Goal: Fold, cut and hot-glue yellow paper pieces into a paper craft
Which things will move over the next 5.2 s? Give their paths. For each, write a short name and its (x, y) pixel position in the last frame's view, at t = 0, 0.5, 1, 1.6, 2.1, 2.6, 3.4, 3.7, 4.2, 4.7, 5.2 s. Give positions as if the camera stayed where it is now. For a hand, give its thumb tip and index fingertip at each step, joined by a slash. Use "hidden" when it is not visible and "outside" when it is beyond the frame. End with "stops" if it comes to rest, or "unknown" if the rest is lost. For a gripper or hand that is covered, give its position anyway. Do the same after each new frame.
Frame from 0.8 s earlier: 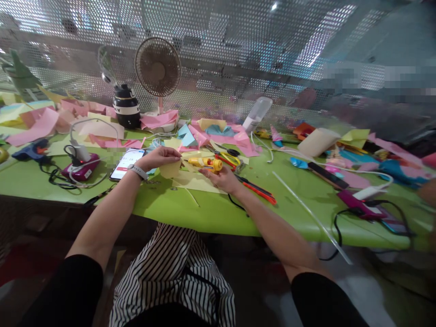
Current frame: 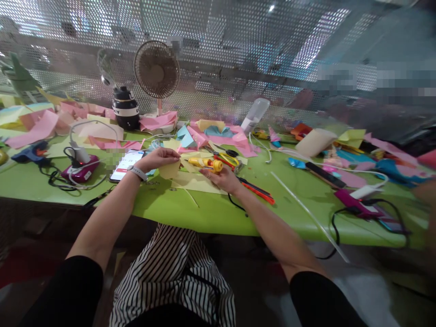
yellow hot glue gun: (208, 164) (238, 161) (235, 162) hidden hidden (251, 170) stops
folded yellow paper craft: (178, 163) (177, 160) (177, 158) (150, 119) (142, 114) (139, 116) (144, 119) (151, 123) (180, 156) (181, 160) (182, 160)
metal tweezers: hidden (212, 175) (212, 175) (226, 157) (215, 151) (161, 131) (159, 136) (169, 131) (231, 144) (212, 156) (210, 158)
left hand: (181, 161)/(181, 161) (178, 156)/(178, 155) (178, 156)/(177, 154) (143, 119)/(144, 119) (135, 117)/(136, 116) (134, 120)/(135, 118) (138, 122)/(139, 120) (145, 124)/(145, 123) (181, 153)/(179, 154) (183, 156)/(183, 156) (183, 156)/(183, 155)
right hand: (199, 171)/(203, 175) (232, 170)/(240, 165) (228, 168)/(233, 171) (217, 159)/(218, 156) (200, 148)/(208, 155) (154, 129)/(154, 137) (152, 134)/(153, 140) (160, 127)/(162, 135) (223, 139)/(220, 143) (204, 154)/(200, 155) (202, 156)/(198, 157)

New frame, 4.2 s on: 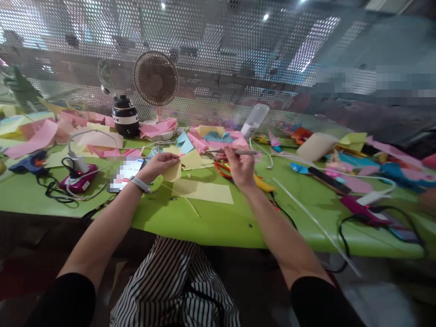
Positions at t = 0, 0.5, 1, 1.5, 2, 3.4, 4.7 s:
metal tweezers: (233, 152) (214, 164) (212, 166) (210, 168) (214, 166) (219, 161) (216, 162)
right hand: (224, 147)/(222, 150) (206, 163)/(202, 163) (204, 165)/(200, 165) (202, 168)/(199, 169) (206, 165)/(203, 165) (215, 154)/(215, 157) (212, 156)/(211, 159)

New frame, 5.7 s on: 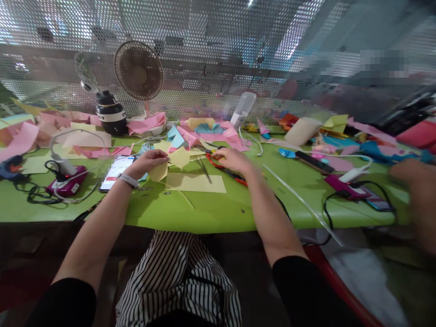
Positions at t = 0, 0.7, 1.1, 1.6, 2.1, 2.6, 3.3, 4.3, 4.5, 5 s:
left hand: (171, 160)/(168, 161) (170, 161)/(167, 159) (171, 163)/(170, 157) (174, 165)/(173, 162) (176, 164)/(174, 162) (174, 161)/(173, 160) (173, 160)/(172, 158) (170, 153)/(168, 151) stops
right hand: (222, 162)/(211, 159) (222, 160)/(220, 157) (199, 160)/(194, 160) (180, 170)/(179, 171) (181, 166)/(181, 168) (185, 165)/(184, 167) (185, 163)/(184, 164) (243, 150)/(239, 150) (224, 160)/(220, 158) (249, 167)/(247, 159)

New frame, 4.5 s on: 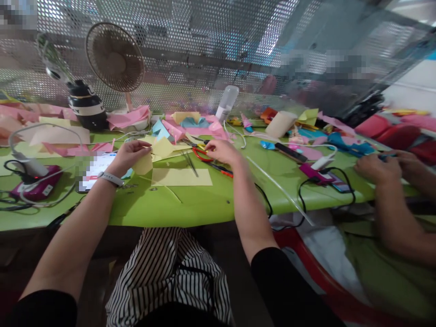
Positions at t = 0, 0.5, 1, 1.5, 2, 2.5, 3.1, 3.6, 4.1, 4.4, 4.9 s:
yellow hot glue gun: (229, 160) (229, 160) (230, 152) (187, 148) (175, 159) (175, 160) (175, 159) (175, 160) (177, 160) (177, 159) (185, 154)
left hand: (153, 149)/(151, 148) (153, 149)/(152, 147) (153, 154)/(154, 148) stops
right hand: (209, 154)/(205, 152) (232, 161)/(231, 153) (232, 158)/(235, 158) (186, 159)/(192, 156) (173, 169)/(180, 171) (171, 169)/(181, 172) (171, 168)/(175, 169) (170, 169)/(177, 171) (171, 169)/(176, 171) (171, 168)/(175, 169) (178, 165)/(182, 163)

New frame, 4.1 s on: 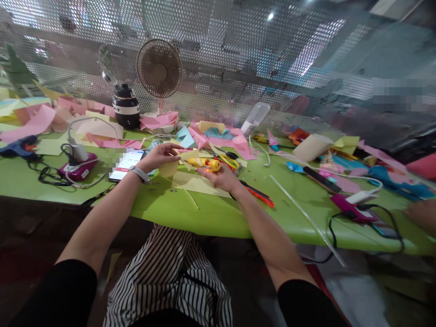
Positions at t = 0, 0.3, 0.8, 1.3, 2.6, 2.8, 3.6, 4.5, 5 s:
yellow hot glue gun: (206, 163) (206, 163) (215, 160) (263, 140) (207, 162) (206, 163) (230, 155) (251, 170) (251, 170)
metal tweezers: hidden hidden hidden hidden hidden hidden hidden (213, 174) (205, 169)
right hand: (195, 172)/(198, 174) (196, 171)/(197, 173) (203, 169)/(206, 168) (243, 146)/(257, 150) (197, 171)/(200, 172) (197, 171)/(199, 171) (220, 163)/(229, 164) (218, 172)/(211, 173) (213, 169)/(213, 173)

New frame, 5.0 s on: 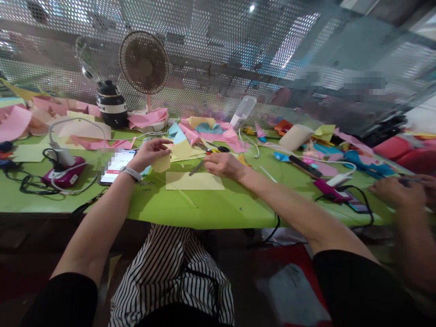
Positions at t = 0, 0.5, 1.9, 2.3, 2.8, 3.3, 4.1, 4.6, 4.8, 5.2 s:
folded yellow paper craft: (171, 155) (171, 155) (171, 156) (171, 157) (172, 157) (171, 157) (179, 162) stops
metal tweezers: (198, 166) (197, 169) (205, 162) (204, 164) (203, 164) (204, 164) (211, 168) stops
left hand: (172, 152)/(172, 144) (172, 151)/(172, 144) (172, 153)/(172, 146) (171, 153)/(173, 146) (172, 154)/(173, 147) (172, 154)/(173, 147) (180, 160)/(180, 154) stops
right hand: (206, 165)/(206, 169) (202, 164)/(199, 166) (189, 162)/(190, 164) (189, 165)/(188, 166) (189, 167)/(187, 166) (190, 166)/(189, 166) (195, 166)/(191, 165) stops

